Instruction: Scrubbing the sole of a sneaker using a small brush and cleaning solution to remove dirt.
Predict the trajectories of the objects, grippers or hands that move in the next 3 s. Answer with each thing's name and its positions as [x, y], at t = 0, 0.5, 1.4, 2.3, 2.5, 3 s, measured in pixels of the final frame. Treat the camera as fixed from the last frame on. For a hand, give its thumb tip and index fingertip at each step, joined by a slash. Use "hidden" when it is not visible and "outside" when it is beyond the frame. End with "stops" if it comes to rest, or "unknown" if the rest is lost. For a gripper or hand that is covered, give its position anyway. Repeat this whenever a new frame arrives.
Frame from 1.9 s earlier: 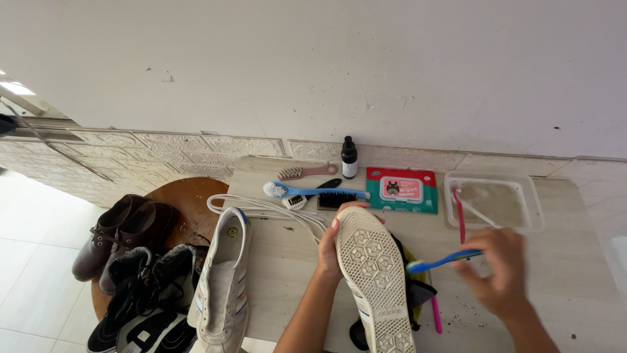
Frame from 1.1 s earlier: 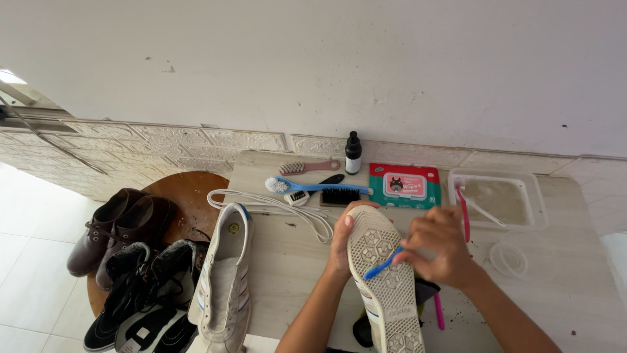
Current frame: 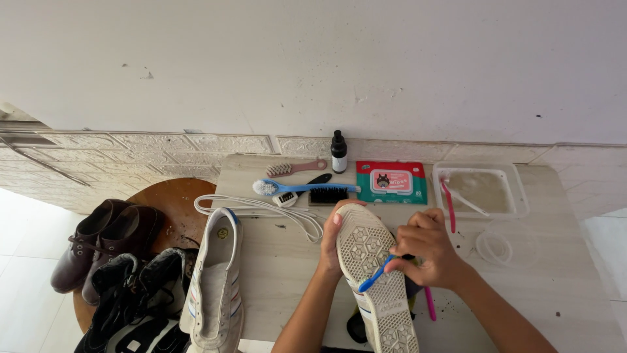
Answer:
white sneaker with red and blue stripes: [374, 280] [375, 283] [381, 277] [389, 284] [390, 288] [384, 292]
blue toothbrush: [388, 264] [387, 262] [406, 255] [417, 263] [413, 273] [416, 288]
left hand: [338, 217]/[368, 201] [337, 218]/[368, 202] [349, 206]/[371, 201] [375, 219]/[374, 203] [377, 218]/[379, 207] [368, 226]/[385, 214]
right hand: [377, 267]/[396, 258] [376, 265]/[396, 257] [399, 253]/[416, 250] [432, 272]/[429, 262] [429, 292]/[423, 276] [423, 300]/[421, 295]

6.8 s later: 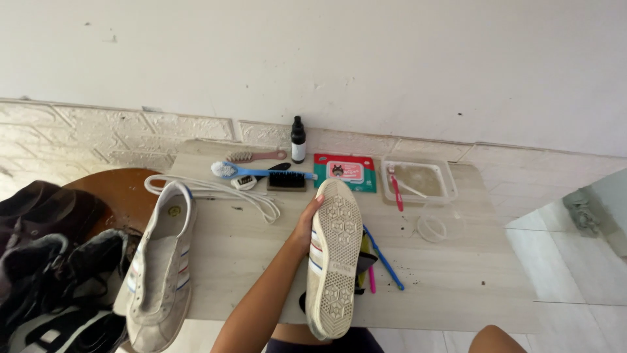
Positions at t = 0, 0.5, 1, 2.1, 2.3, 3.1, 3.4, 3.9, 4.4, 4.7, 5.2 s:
white sneaker with red and blue stripes: [334, 259] [311, 238] [295, 245] [299, 241] [298, 248] [294, 246] [297, 243] [295, 246] [303, 251] [299, 246] [298, 252]
yellow and gray cloth: [363, 262] [363, 262] [363, 262] [334, 260] [332, 258] [331, 269] [340, 251] [343, 247] [343, 248] [345, 243] [340, 260]
left hand: [322, 196]/[330, 188] [321, 160]/[314, 156] [325, 186]/[316, 166] [277, 177]/[295, 151] [274, 182]/[297, 155] [260, 189]/[284, 157] [260, 186]/[280, 154] [253, 192]/[278, 165] [270, 196]/[298, 165] [257, 191]/[284, 167] [243, 181]/[288, 170]

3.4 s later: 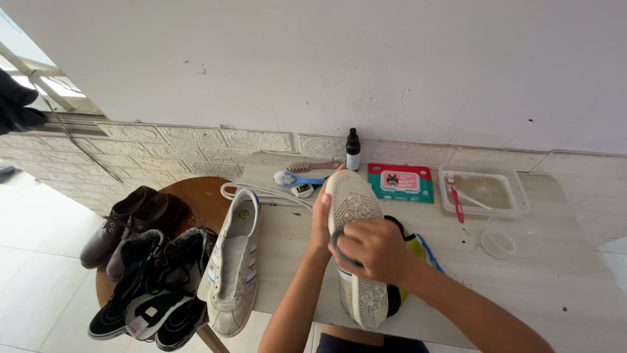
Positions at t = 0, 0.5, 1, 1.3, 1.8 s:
left hand: [323, 195]/[340, 166] [317, 200]/[339, 175] [332, 204]/[358, 176] [319, 199]/[343, 177] [306, 189]/[346, 180]
right hand: [329, 249]/[352, 252] [353, 263]/[370, 270] [363, 192]/[382, 204] [336, 274]/[350, 268] [364, 244]/[386, 252]

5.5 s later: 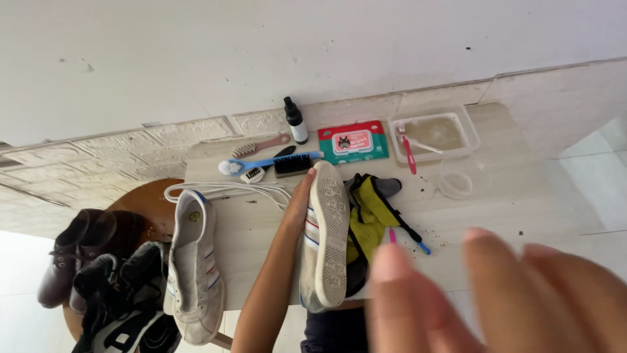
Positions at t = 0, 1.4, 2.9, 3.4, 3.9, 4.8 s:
left hand: [312, 169]/[325, 174] [293, 204]/[299, 192] [297, 228]/[306, 214] [297, 228]/[305, 214] [299, 227]/[301, 209] [325, 207]/[309, 187]

